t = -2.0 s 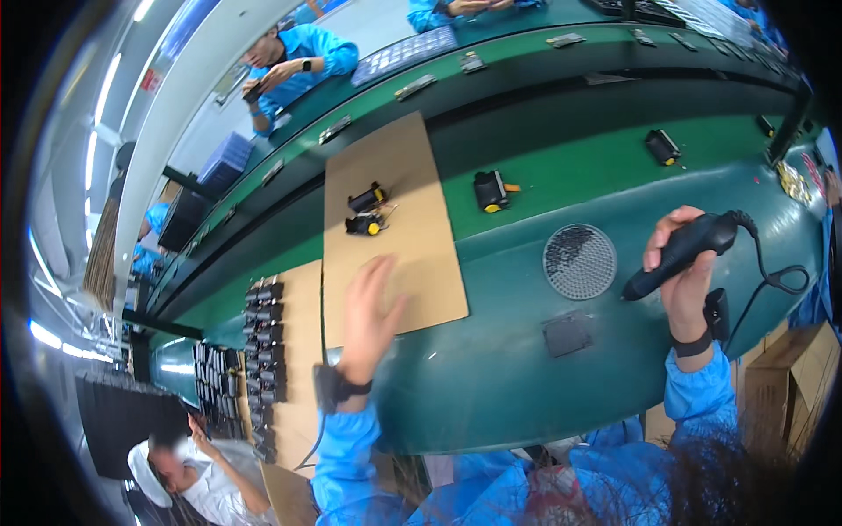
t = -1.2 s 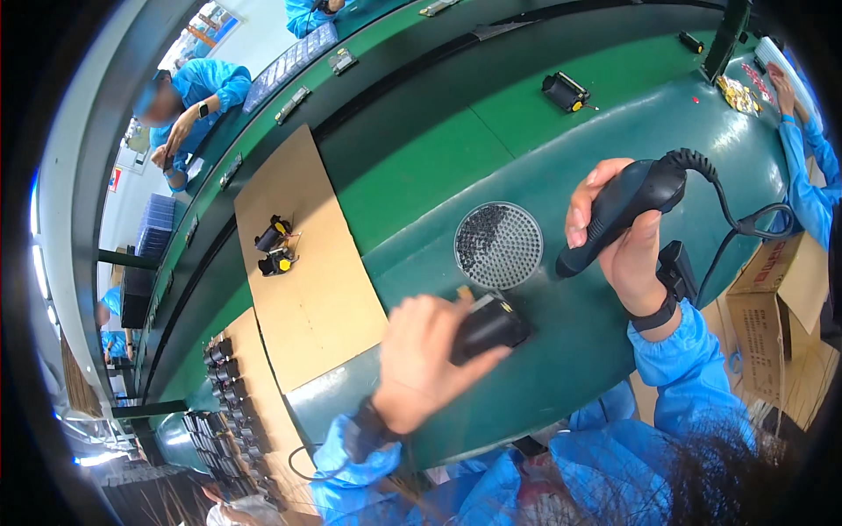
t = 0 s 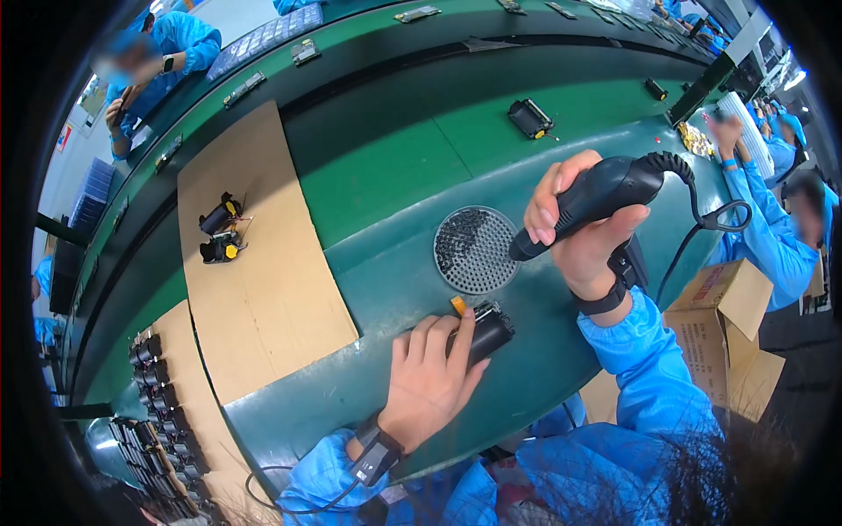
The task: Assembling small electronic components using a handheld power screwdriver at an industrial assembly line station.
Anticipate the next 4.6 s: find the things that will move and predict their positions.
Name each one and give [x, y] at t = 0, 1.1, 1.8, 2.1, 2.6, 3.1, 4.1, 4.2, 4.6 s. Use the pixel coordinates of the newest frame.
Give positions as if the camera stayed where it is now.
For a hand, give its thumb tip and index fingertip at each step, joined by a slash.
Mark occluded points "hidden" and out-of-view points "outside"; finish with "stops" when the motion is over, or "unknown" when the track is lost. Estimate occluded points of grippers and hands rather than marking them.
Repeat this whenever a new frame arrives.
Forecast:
black corded power screwdriver: [592, 201] [595, 284] [577, 291] [601, 265] [588, 212] [585, 210] [608, 297] [586, 310] [554, 309]
right hand: [660, 220]/[559, 181] [691, 323]/[569, 269] [657, 341]/[535, 288] [695, 302]/[570, 254] [670, 237]/[564, 189] [666, 233]/[559, 189] [715, 329]/[586, 290] [692, 345]/[555, 301] [662, 347]/[521, 293]

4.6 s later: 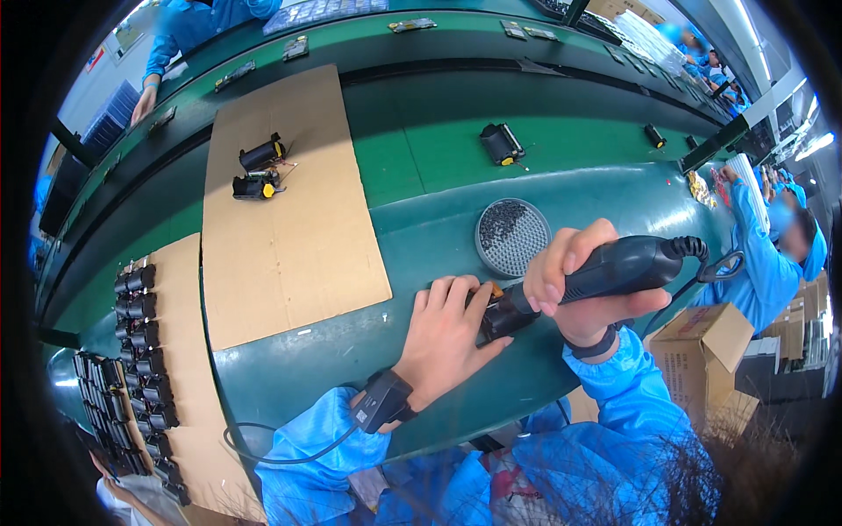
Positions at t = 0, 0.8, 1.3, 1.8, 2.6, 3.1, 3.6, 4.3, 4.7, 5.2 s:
black corded power screwdriver: [603, 274] [590, 274] [624, 247] [641, 228] [642, 234] [638, 231] [637, 231] [640, 224] [646, 262] [585, 269]
black module with yellow gear: [501, 317] [499, 316] [502, 315] [499, 315] [517, 312] [551, 333] [539, 323] [505, 310] [505, 314] [499, 319]
left hand: [503, 341]/[491, 286] [502, 341]/[491, 289] [499, 340]/[488, 286] [494, 347]/[486, 296] [526, 362]/[492, 292] [557, 407]/[508, 299] [541, 383]/[513, 295] [492, 340]/[489, 290] stops
right hand: [682, 312]/[577, 257] [659, 320]/[549, 271] [698, 264]/[612, 230] [677, 249]/[612, 212] [669, 260]/[608, 215] [671, 250]/[613, 213] [672, 250]/[614, 212] [683, 242]/[612, 208] [708, 279]/[606, 260] [659, 283]/[538, 259]

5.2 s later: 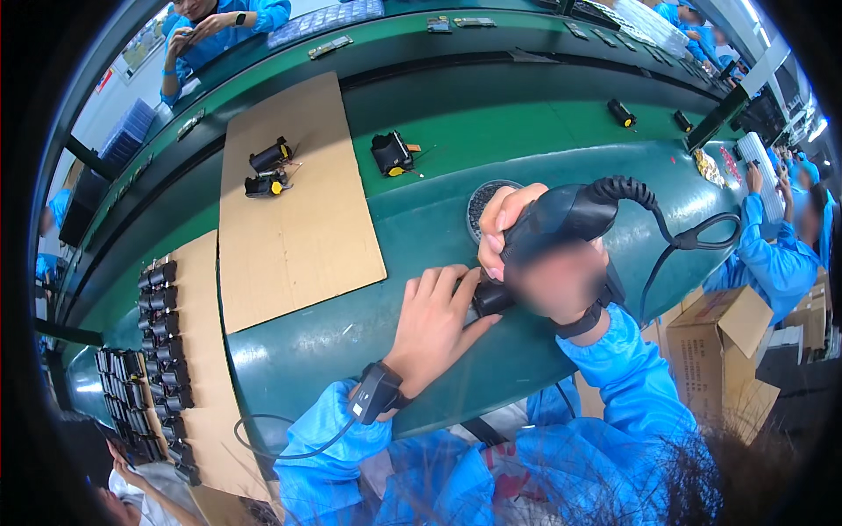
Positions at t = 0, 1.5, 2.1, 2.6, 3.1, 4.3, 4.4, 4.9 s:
black corded power screwdriver: [547, 230] [536, 232] [531, 245] [650, 182] [624, 194] stops
black module with yellow gear: [491, 297] [496, 297] [489, 299] [484, 302] [397, 340] hidden hidden hidden
black module with yellow gear: [391, 153] [391, 153] [391, 153] [391, 153] [391, 153] [391, 153] [391, 153] [358, 159]
left hand: [491, 318]/[477, 272] [493, 320]/[477, 279] [491, 319]/[477, 284] [475, 335]/[459, 285] [413, 370]/[408, 324] [277, 274]/[267, 233] [317, 214]/[331, 169] [375, 179]/[344, 141]
right hand: [627, 239]/[503, 226] [590, 263]/[482, 240] [581, 280]/[482, 255] [704, 192]/[635, 167] [596, 193]/[597, 183] [603, 193]/[610, 185] [601, 193]/[608, 185] [595, 193]/[599, 187]

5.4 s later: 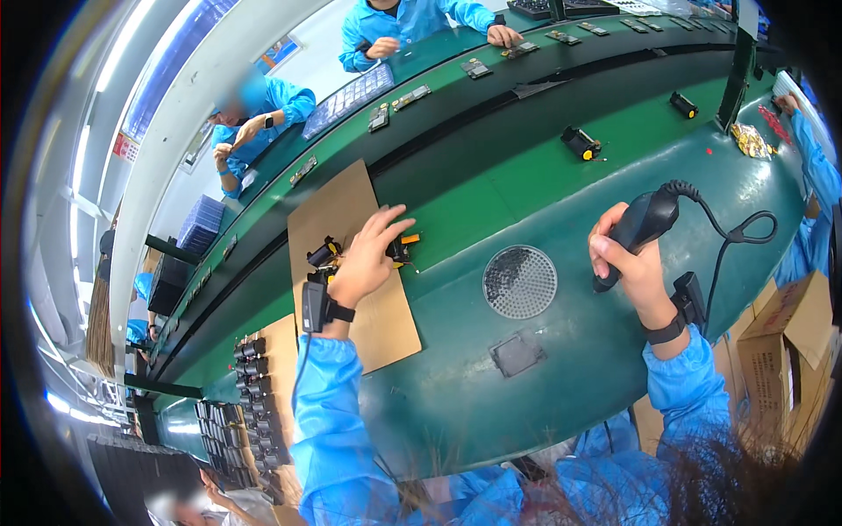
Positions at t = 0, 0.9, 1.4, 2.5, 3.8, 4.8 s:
black corded power screwdriver: [637, 230] [643, 230] [646, 239] [596, 216] [561, 316] [572, 330]
black module with yellow gear: [395, 250] [450, 296] [519, 352] [526, 351] [522, 351] [514, 352]
left hand: [383, 255]/[404, 217] [454, 328]/[438, 283] [517, 379]/[510, 337] [519, 379]/[513, 338] [520, 377]/[511, 339] [518, 374]/[502, 337]
right hand: [597, 241]/[604, 234] [597, 241]/[610, 237] [596, 250]/[611, 246] [551, 226]/[564, 227] [515, 335]/[532, 317] [576, 352]/[572, 330]

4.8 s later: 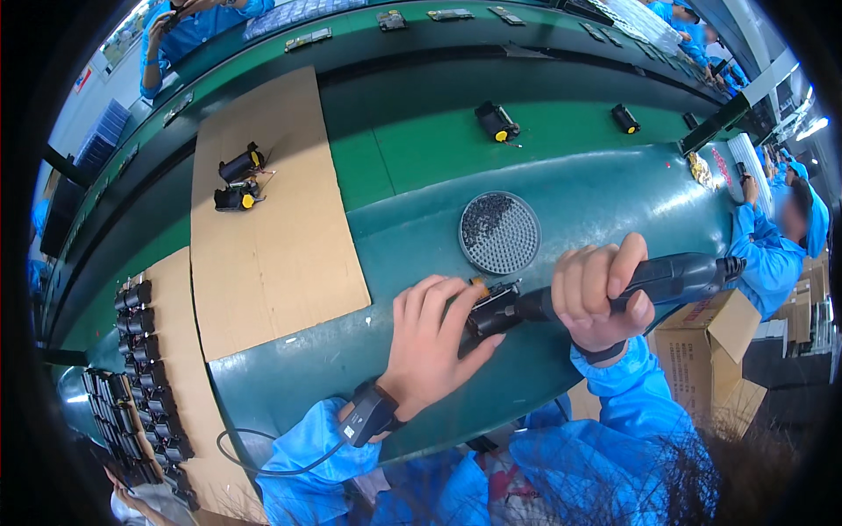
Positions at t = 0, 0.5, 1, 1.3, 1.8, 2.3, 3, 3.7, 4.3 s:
black corded power screwdriver: [629, 285] [626, 292] [626, 290] [627, 288] [629, 295] [608, 296] [602, 294] [591, 256] [597, 202]
left hand: [492, 337]/[483, 293] [486, 336]/[490, 326] [486, 338]/[490, 327] [491, 343]/[494, 326] [490, 343]/[488, 299] [492, 342]/[488, 298] unknown
right hand: [641, 307]/[619, 286] [644, 312]/[621, 292] [643, 310]/[620, 291] [638, 311]/[611, 294] [601, 321]/[602, 291] [562, 318]/[573, 293] [559, 316]/[569, 292] [523, 274]/[545, 271] [560, 202]/[561, 198]

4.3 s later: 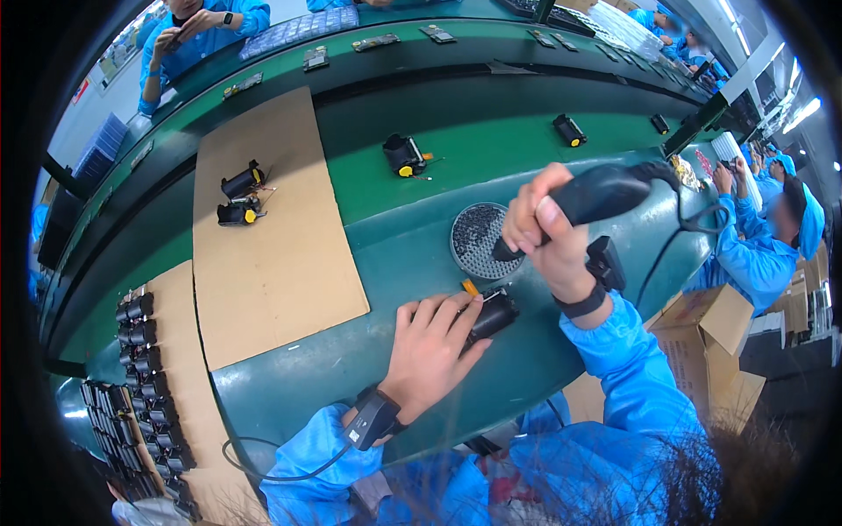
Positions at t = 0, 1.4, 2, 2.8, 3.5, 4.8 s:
black corded power screwdriver: [576, 205] [589, 270] [565, 285] [606, 259] [613, 225] [610, 226]
black module with yellow gear: [488, 314] [485, 316] [484, 320] [491, 317] [403, 352] [188, 477]
left hand: [482, 344]/[480, 301] [486, 343]/[468, 293] [487, 344]/[471, 299] [482, 346]/[472, 298] [398, 384]/[373, 339] [203, 473]/[164, 461]
right hand: [541, 207]/[543, 203] [579, 294]/[550, 268] [520, 313]/[518, 286] [587, 293]/[537, 238] [649, 237]/[581, 214] [647, 233]/[589, 211]

